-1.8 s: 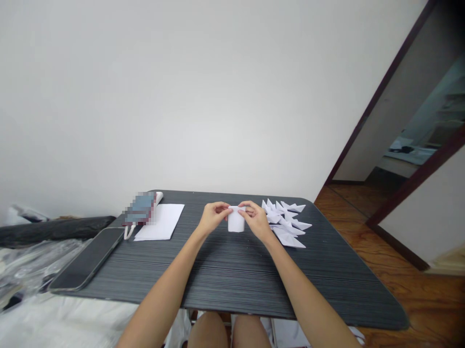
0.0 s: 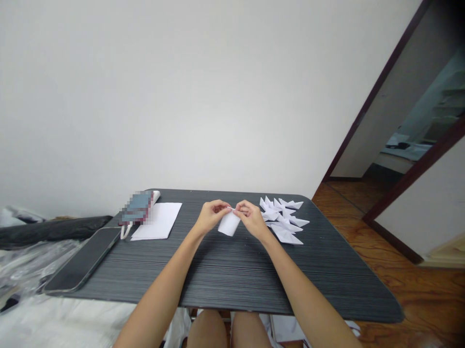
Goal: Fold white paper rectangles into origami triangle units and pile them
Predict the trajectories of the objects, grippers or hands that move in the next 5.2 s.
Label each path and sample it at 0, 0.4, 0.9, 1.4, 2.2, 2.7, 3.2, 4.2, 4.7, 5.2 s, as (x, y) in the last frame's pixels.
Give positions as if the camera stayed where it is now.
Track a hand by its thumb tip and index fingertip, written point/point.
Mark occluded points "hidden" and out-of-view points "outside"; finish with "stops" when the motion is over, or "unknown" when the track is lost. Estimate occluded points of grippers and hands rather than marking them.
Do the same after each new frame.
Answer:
folded white paper: (229, 222) (228, 218) (228, 215) (229, 216) (226, 211) (230, 212) (233, 205) (230, 215) stops
left hand: (231, 210)/(232, 209) (228, 206)/(228, 207) (229, 207)/(231, 206) (225, 204)/(233, 209) (225, 207)/(226, 205) (221, 209)/(226, 210) (230, 209)/(230, 208) (226, 204)/(228, 211) (227, 206)/(230, 205) (227, 208)/(228, 205)
right hand: (234, 211)/(237, 212) (235, 209)/(235, 202) (236, 208)/(236, 208) (238, 206)/(236, 205) (233, 209)/(232, 206) (237, 209)/(234, 209) (240, 201)/(243, 196) (236, 205)/(233, 206) (236, 206)/(233, 203) (234, 209)/(233, 207)

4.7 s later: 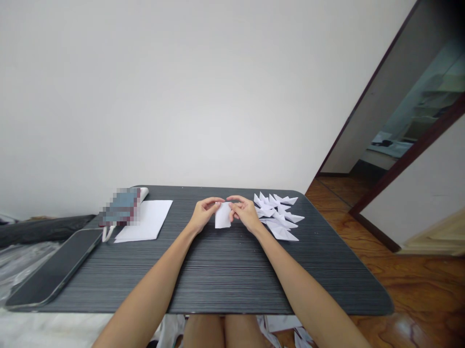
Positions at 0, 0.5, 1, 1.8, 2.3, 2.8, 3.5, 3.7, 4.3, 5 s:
folded white paper: (223, 216) (222, 215) (222, 214) (231, 203) (226, 207) stops
left hand: (221, 203)/(224, 201) (221, 205)/(221, 202) (218, 202)/(218, 207) (217, 211)/(221, 199) (228, 210)/(227, 200) (225, 206)/(223, 205) (221, 202)/(222, 197) (222, 205)/(219, 196) (221, 202)/(221, 204) (219, 202)/(221, 206)
right hand: (231, 203)/(227, 200) (229, 206)/(227, 204) (230, 204)/(228, 207) (239, 197)/(239, 201) (228, 203)/(226, 200) (232, 200)/(228, 198) (232, 202)/(229, 200) (231, 204)/(231, 195) (230, 204)/(226, 199) (232, 209)/(222, 209)

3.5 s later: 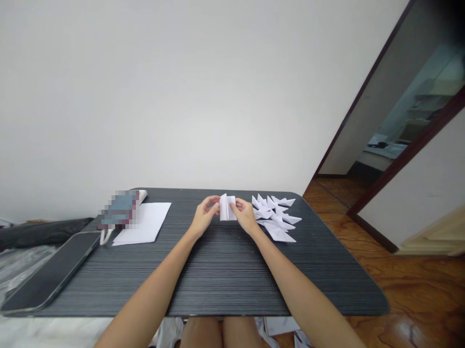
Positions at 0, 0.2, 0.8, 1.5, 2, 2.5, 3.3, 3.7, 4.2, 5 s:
left hand: (219, 204)/(220, 199) (220, 207)/(217, 198) (219, 205)/(219, 206) (217, 204)/(219, 208) (220, 207)/(222, 209) (220, 208)/(220, 210) (221, 207)/(222, 211) (219, 205)/(221, 207) stops
right hand: (230, 204)/(227, 203) (228, 206)/(229, 197) (228, 207)/(224, 201) (230, 212)/(220, 211) (232, 214)/(221, 215) (231, 214)/(221, 215) (226, 211)/(224, 203) (228, 211)/(227, 213) (229, 209)/(226, 205) (229, 208)/(233, 213)

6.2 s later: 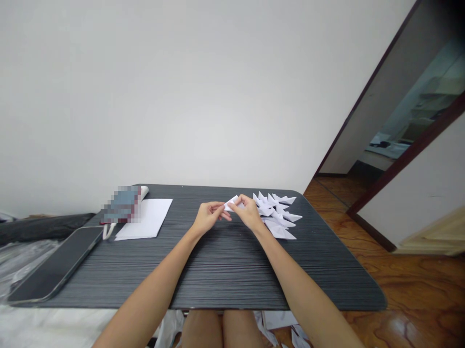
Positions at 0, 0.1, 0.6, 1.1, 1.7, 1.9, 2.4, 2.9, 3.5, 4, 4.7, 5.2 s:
folded white paper: (232, 204) (233, 205) (232, 202) (227, 201) (228, 197) (218, 197) (220, 205) (226, 214) (225, 222) stops
left hand: (227, 207)/(230, 206) (227, 206)/(230, 205) (223, 205)/(228, 203) (220, 202)/(222, 194) (215, 197)/(219, 198) (217, 198)/(221, 199) (220, 204)/(219, 199) (225, 210)/(224, 203) (227, 228)/(228, 219) unknown
right hand: (230, 204)/(236, 205) (230, 205)/(234, 197) (232, 209)/(229, 194) (229, 208)/(227, 192) (232, 203)/(231, 189) (228, 207)/(220, 195) (226, 207)/(220, 206) (224, 210)/(226, 206) (228, 217)/(226, 217) (226, 223)/(222, 219) (229, 218)/(226, 220) (228, 222)/(226, 222)

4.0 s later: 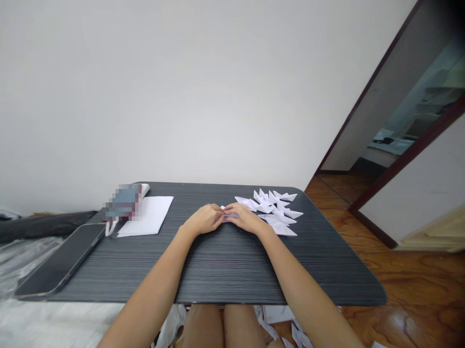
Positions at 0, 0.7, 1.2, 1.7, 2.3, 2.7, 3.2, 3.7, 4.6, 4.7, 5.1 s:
right hand: (227, 220)/(223, 216) (229, 215)/(227, 216) (228, 218)/(226, 219) (230, 218)/(230, 219) (233, 213)/(233, 215) (232, 213)/(233, 213) (233, 213)/(230, 210) (240, 214)/(232, 211) (232, 213)/(229, 215) (231, 213)/(228, 214) (231, 213)/(227, 209)

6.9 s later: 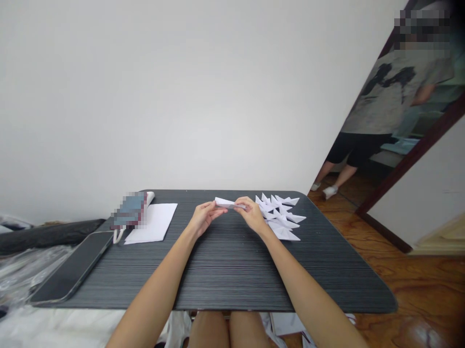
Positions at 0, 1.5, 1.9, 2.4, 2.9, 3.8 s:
right hand: (235, 208)/(234, 206) (245, 202)/(242, 200) (241, 201)/(242, 203) (242, 199)/(246, 201) (239, 203)/(242, 205) (241, 207)/(242, 211)

